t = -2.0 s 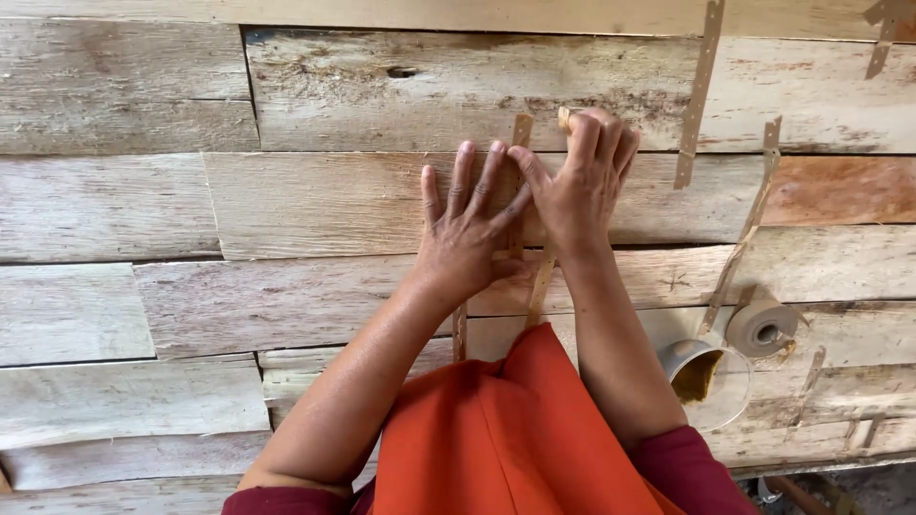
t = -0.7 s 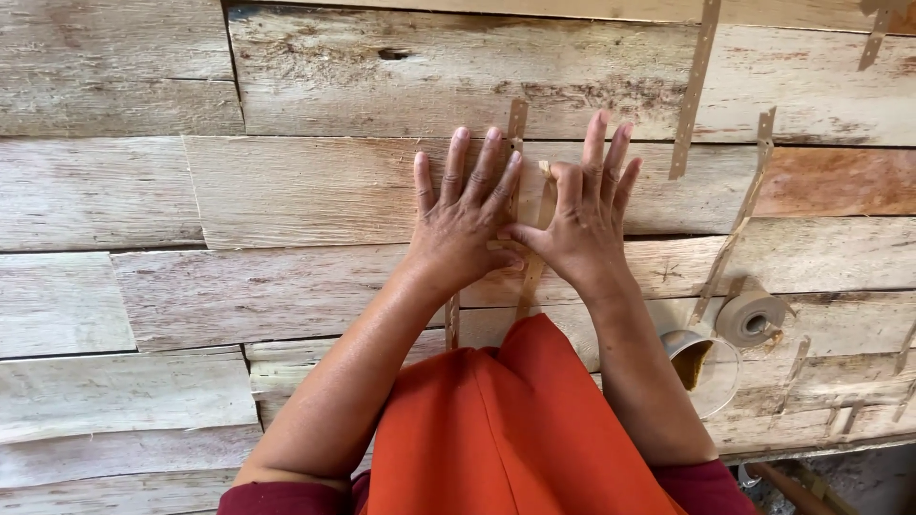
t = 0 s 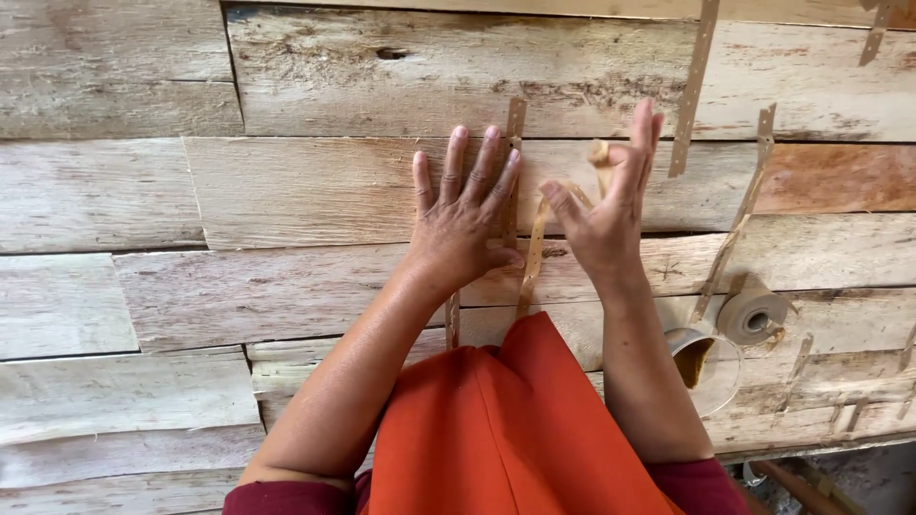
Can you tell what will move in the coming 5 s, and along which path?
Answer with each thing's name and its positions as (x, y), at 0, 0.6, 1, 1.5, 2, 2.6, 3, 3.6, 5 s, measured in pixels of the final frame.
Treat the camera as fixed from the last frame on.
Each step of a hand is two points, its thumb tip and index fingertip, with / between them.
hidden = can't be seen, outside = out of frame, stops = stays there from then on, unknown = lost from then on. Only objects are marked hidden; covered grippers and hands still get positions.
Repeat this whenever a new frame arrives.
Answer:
long perforated brown tape strip: (535, 249) (540, 238) (544, 242) (531, 276) (547, 261) (543, 381) (551, 378) (557, 352) (790, 386)
left hand: (517, 268)/(517, 155) (521, 263)/(522, 158) (520, 264)/(513, 150) (521, 260)/(519, 153) (514, 269)/(518, 156) (621, 157)/(619, 92) (578, 131)/(593, 73) (598, 196)/(616, 155) (668, 412)/(664, 420)
right hand: (538, 184)/(591, 148) (512, 114)/(572, 84) (531, 125)/(599, 92) (507, 234)/(550, 176) (602, 232)/(639, 210) (573, 347)/(567, 333) (610, 286)/(607, 277) (648, 369)/(646, 350) (863, 388)/(879, 375)

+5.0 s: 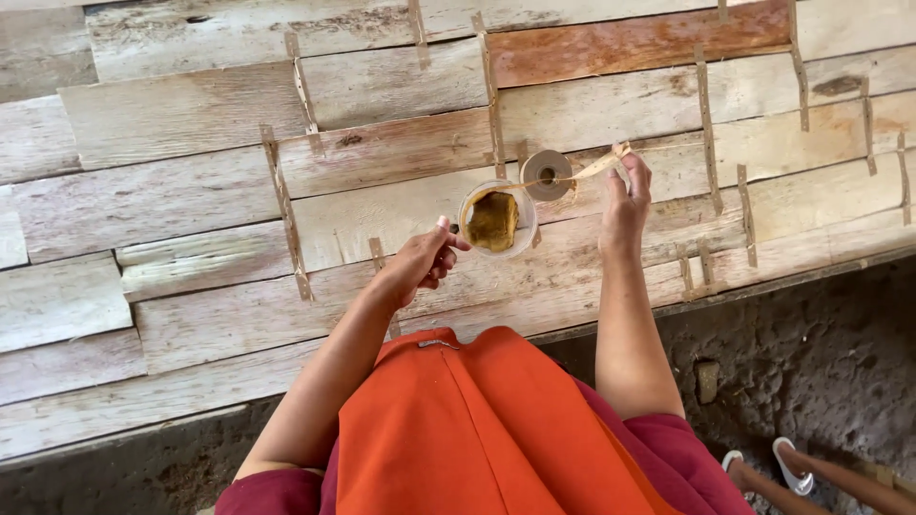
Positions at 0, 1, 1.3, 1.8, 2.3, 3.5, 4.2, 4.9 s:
long perforated brown tape strip: (541, 180) (530, 216) (508, 210) (510, 198) (483, 214) (358, 229) (466, 206) (110, 326)
left hand: (444, 217)/(466, 245) (487, 259)/(486, 267) (465, 240)/(466, 242) (474, 238)/(473, 233) (475, 253)/(480, 247) (346, 209)/(367, 201) (440, 192)/(427, 168) (88, 255)/(115, 230)
right hand: (606, 174)/(610, 158) (593, 181)/(589, 155) (609, 192)/(626, 149) (491, 258)/(474, 222) (488, 258)/(479, 220) (421, 271)/(426, 257) (475, 257)/(477, 212) (102, 285)/(119, 277)

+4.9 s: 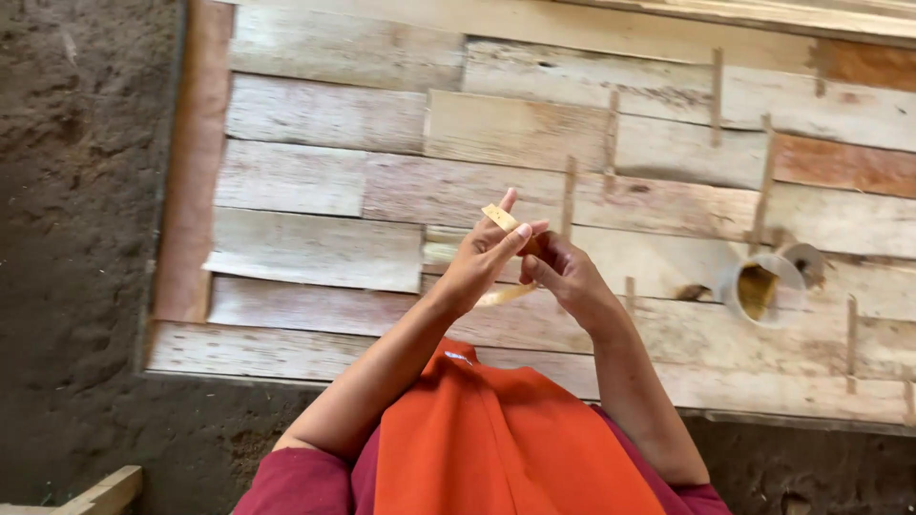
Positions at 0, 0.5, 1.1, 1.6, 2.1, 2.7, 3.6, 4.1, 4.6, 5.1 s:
long perforated brown tape strip: (510, 293) (447, 138) (456, 86) (452, 83) (450, 74) (452, 80) (454, 72) (454, 71) (454, 74) (457, 55)
left hand: (532, 232)/(544, 216) (436, 102)/(445, 96) (464, 24)/(460, 20) (460, 24)/outside (460, 27)/(466, 7) (462, 56)/(465, 18) (461, 80)/(467, 36) (459, 83)/(467, 51) (457, 101)/(466, 47) (456, 113)/(449, 31)
right hand: (524, 258)/(521, 255) (457, 172)/(452, 181) (450, 81)/(446, 88) (449, 86)/(444, 95) (447, 87)/(439, 99) (444, 97)/(440, 112) (444, 92)/(440, 110) (445, 91)/(440, 110) (450, 101)/(445, 118) (451, 66)/(496, 41)

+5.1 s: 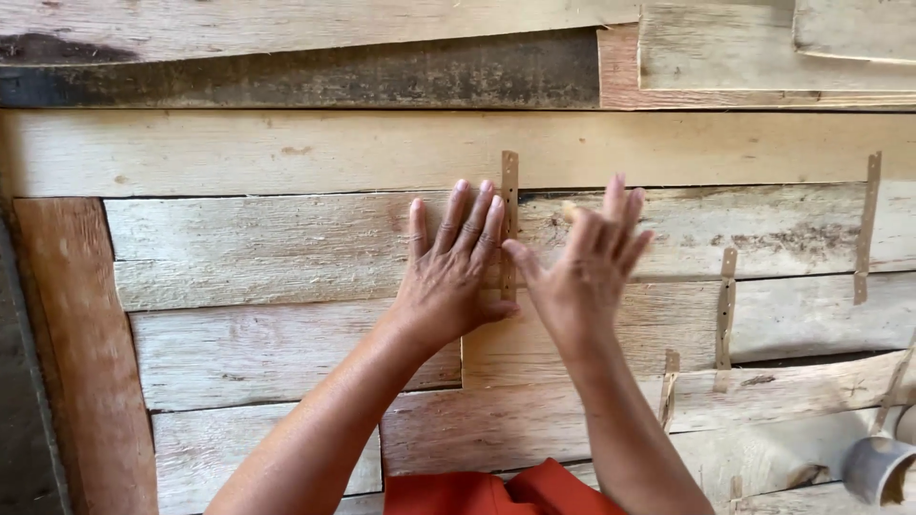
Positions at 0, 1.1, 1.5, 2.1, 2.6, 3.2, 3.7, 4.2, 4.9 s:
short perforated brown tape strip: (571, 210) (551, 231) (585, 245) (565, 440) outside (462, 498) (464, 347) (459, 334) (461, 329)
left hand: (511, 310)/(498, 202) (517, 321)/(519, 212) (539, 339)/(517, 205) (522, 459)/(573, 365) outside (465, 483)/(444, 423) (466, 304)/(465, 291) (458, 279)/(457, 281) (462, 278)/(458, 281)
right hand: (502, 252)/(574, 212) (495, 285)/(557, 229) (498, 310)/(557, 257) (594, 463)/(565, 426) outside outside/(462, 514) (465, 400)/(464, 402) (460, 381)/(460, 390) (457, 374)/(457, 385)

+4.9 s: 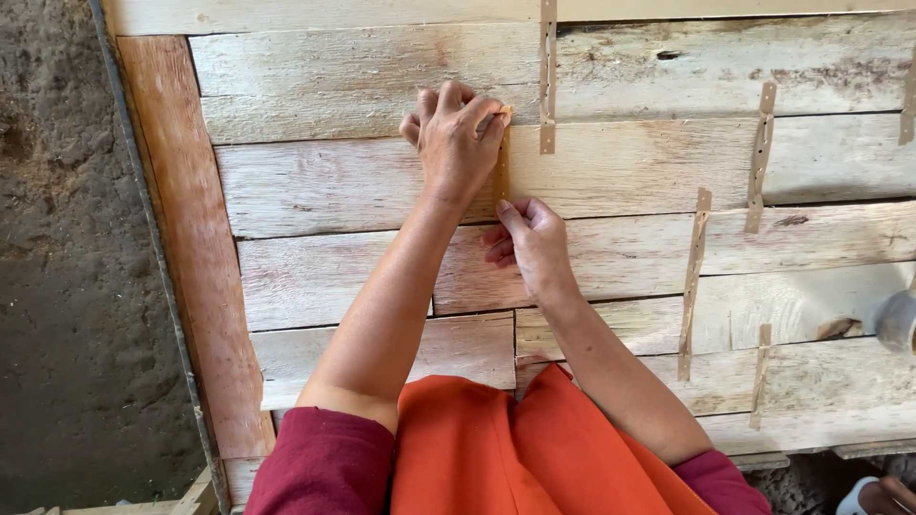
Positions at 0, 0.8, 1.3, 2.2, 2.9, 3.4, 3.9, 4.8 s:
left hand: (503, 116)/(499, 119) (501, 142)/(509, 111) (504, 151)/(511, 113) (513, 177)/(501, 98) (486, 172)/(493, 83) (505, 188)/(489, 83) (509, 160)/(508, 101) (508, 141)/(513, 101)
right hand: (499, 203)/(499, 216) (501, 199)/(498, 214) (498, 203)/(497, 218) (504, 154)/(534, 127) (507, 128)/(536, 118) (509, 89)/(548, 102) (497, 171)/(534, 125) (488, 203)/(521, 168)

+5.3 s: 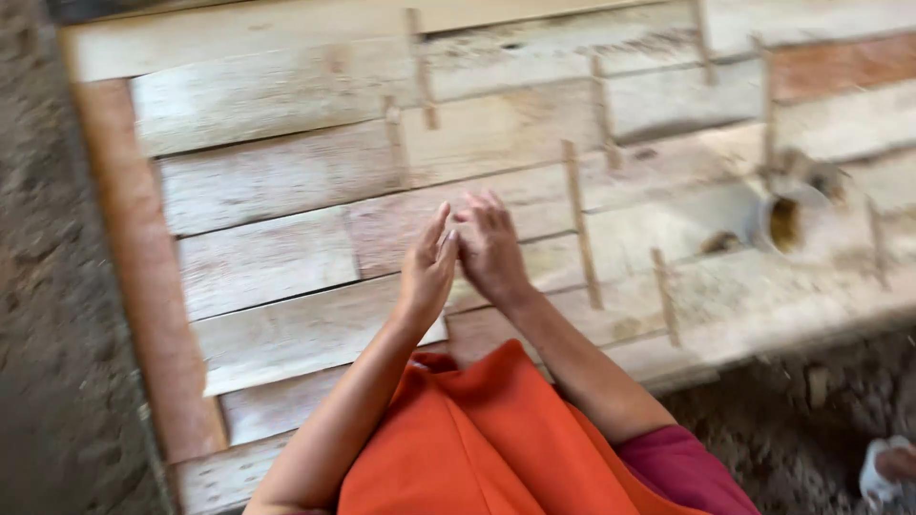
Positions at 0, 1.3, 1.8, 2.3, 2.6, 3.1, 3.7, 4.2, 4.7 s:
roll of brown paper tape: (822, 182) (882, 173) outside outside outside outside outside outside outside
left hand: (452, 235)/(444, 203) (836, 235)/(810, 212) outside/(907, 152) (904, 239)/(882, 207) (871, 220)/(865, 204) (872, 223)/(873, 225) (872, 220)/(842, 226) (836, 185)/(815, 185) (829, 177)/(796, 166)
right hand: (453, 234)/(458, 221) (803, 186)/(822, 162) (890, 183)/outside outside outside outside outside outside (883, 217)/(909, 184)

